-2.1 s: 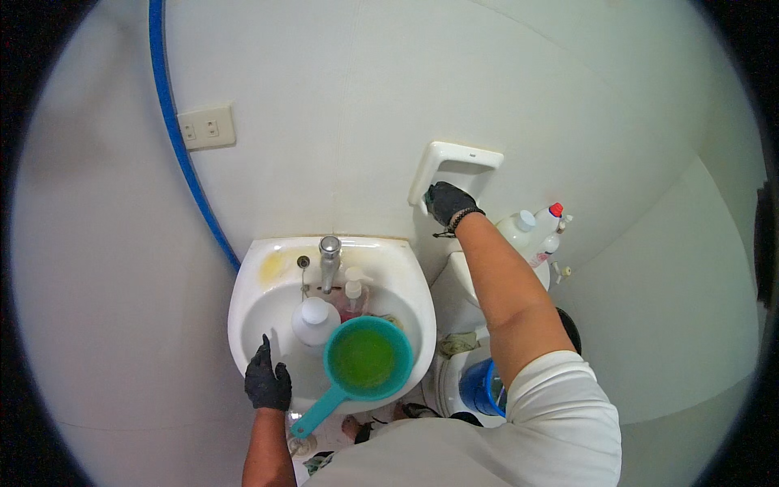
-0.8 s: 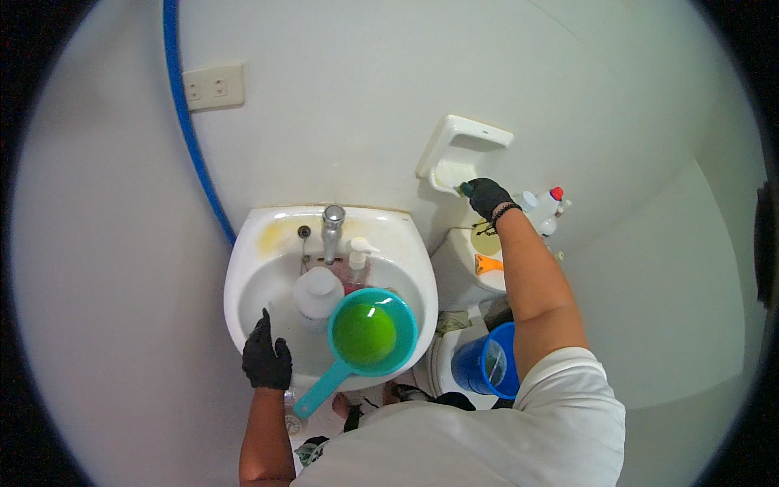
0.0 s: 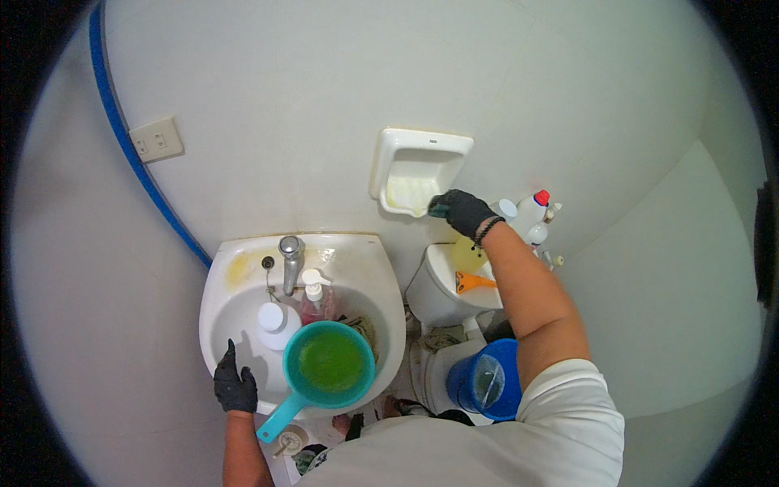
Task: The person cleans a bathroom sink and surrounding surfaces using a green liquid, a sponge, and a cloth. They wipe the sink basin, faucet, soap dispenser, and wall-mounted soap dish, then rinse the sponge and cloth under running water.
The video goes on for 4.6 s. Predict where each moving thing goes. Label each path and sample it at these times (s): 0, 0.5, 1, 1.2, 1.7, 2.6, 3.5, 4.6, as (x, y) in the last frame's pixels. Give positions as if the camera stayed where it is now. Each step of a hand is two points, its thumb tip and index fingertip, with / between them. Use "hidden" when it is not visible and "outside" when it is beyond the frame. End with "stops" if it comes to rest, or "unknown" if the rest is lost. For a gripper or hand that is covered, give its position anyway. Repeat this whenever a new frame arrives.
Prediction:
dark green scouring pad: (437, 208) (425, 212) (422, 213) (440, 210) (431, 195) (437, 196) (440, 203) (412, 193)
right hand: (449, 213)/(431, 210) (439, 220)/(419, 210) (440, 221)/(419, 210) (449, 213)/(437, 209) (439, 200)/(433, 194) (431, 201)/(437, 200) (448, 213)/(435, 205) (423, 200)/(414, 196)

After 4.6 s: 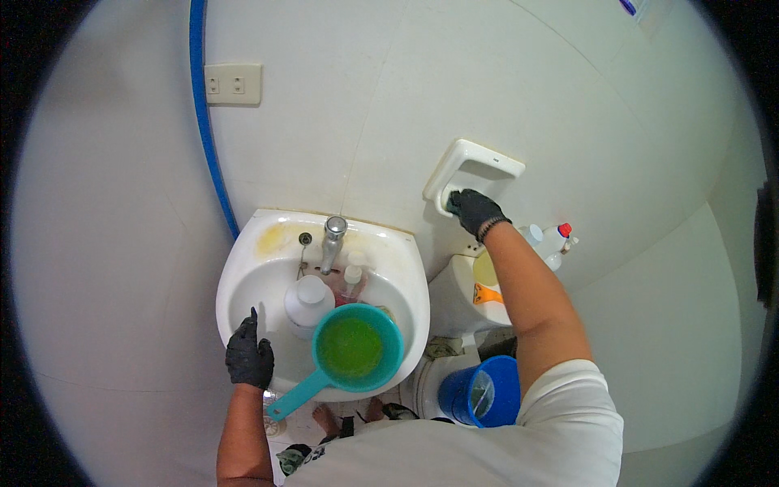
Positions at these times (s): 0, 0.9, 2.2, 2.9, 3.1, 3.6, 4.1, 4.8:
right hand: (462, 210)/(454, 206) (451, 206)/(446, 204) (454, 219)/(448, 215) (451, 216)/(453, 218) (446, 215)/(443, 215) (454, 215)/(451, 218) (450, 216)/(450, 214) (440, 213)/(441, 205)

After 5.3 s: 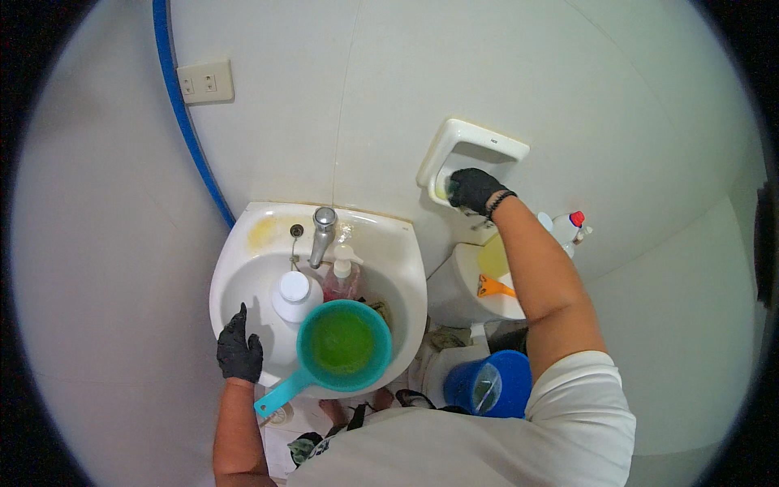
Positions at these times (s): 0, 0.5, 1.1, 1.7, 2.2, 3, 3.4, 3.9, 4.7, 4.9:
dark green scouring pad: (452, 189) (456, 189) (468, 168) (443, 149) (430, 170) (478, 198) (488, 196) (495, 180) (462, 159) (450, 150)
right hand: (452, 201)/(454, 196) (457, 206)/(458, 199) (459, 168)/(455, 161) (423, 157)/(427, 154) (419, 186)/(426, 167) (440, 177)/(448, 155) (451, 176)/(450, 158) (454, 173)/(449, 156) (434, 178)/(456, 155) (445, 155)/(446, 152)

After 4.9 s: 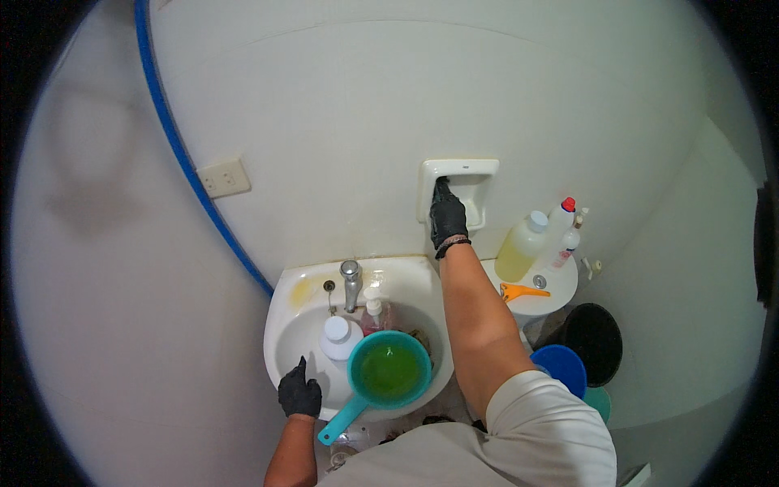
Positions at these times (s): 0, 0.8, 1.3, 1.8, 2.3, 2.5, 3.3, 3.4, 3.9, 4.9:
dark green scouring pad: (442, 184) (470, 183) (480, 182) (473, 209) (481, 179) (456, 176) (474, 175) (472, 172) (422, 209) (434, 159)
right hand: (438, 190)/(440, 186) (480, 197)/(470, 178) (487, 197)/(479, 178) (481, 232)/(462, 210) (466, 172)/(472, 174) (437, 193)/(445, 181) (458, 177)/(462, 176) (457, 166)/(457, 169) (417, 199)/(431, 180) (441, 185)/(431, 159)

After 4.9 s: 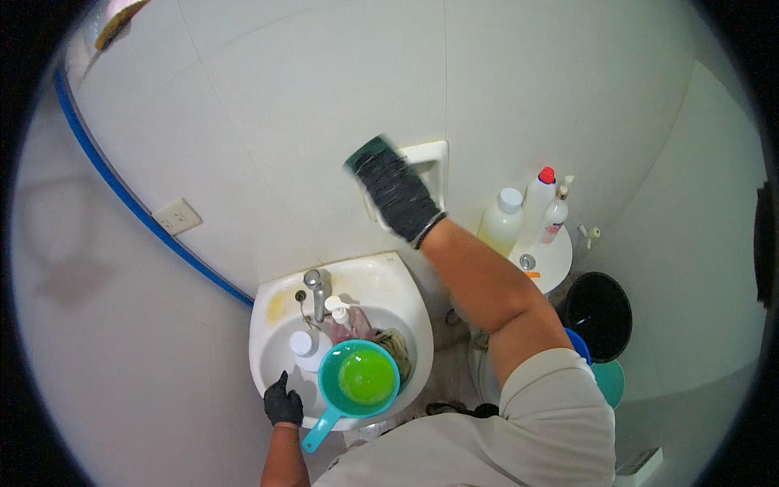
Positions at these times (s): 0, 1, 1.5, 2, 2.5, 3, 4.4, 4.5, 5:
dark green scouring pad: (369, 155) (432, 210) (436, 206) (401, 208) (351, 146) (371, 210) (403, 339) stops
orange plastic scraper: (533, 275) (533, 275) (533, 275) (533, 275) hidden hidden (491, 285) (470, 286) (311, 238)
right hand: (382, 182)/(365, 156) (417, 210)/(419, 206) (428, 204)/(431, 198) (397, 212)/(394, 203) (359, 139)/(347, 129) (378, 213)/(378, 206) (510, 283)/(513, 276) (493, 287)/(494, 274) (367, 234)/(343, 202)

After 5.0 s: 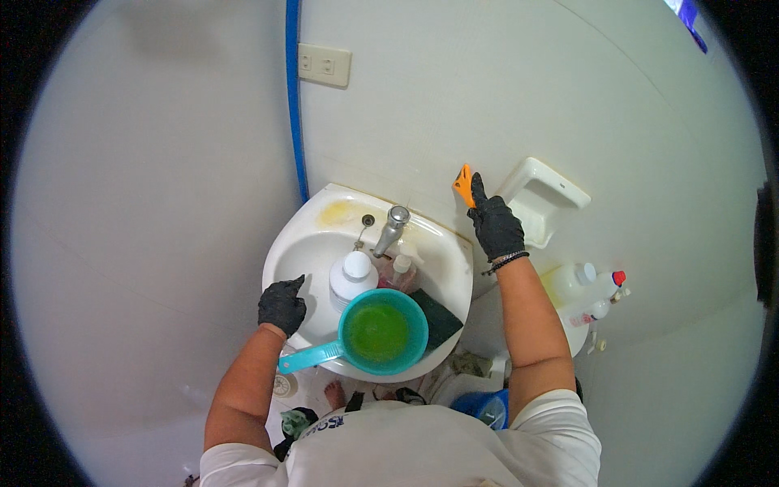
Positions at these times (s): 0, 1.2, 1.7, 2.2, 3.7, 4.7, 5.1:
orange plastic scraper: (465, 185) (464, 184) (460, 183) (457, 176) (476, 420) (469, 429) (467, 433)
left hand: (298, 302)/(301, 279) (301, 301)/(304, 278) (302, 301)/(304, 278) (303, 301)/(304, 278) (254, 282)/(264, 255) (156, 398)/(150, 382) (157, 381)/(148, 363)
right hand: (472, 214)/(475, 174) (465, 210)/(471, 173) (461, 209)/(471, 174) (457, 204)/(468, 168) (490, 423)/(491, 423) (451, 347)/(456, 350) (455, 351)/(462, 353)

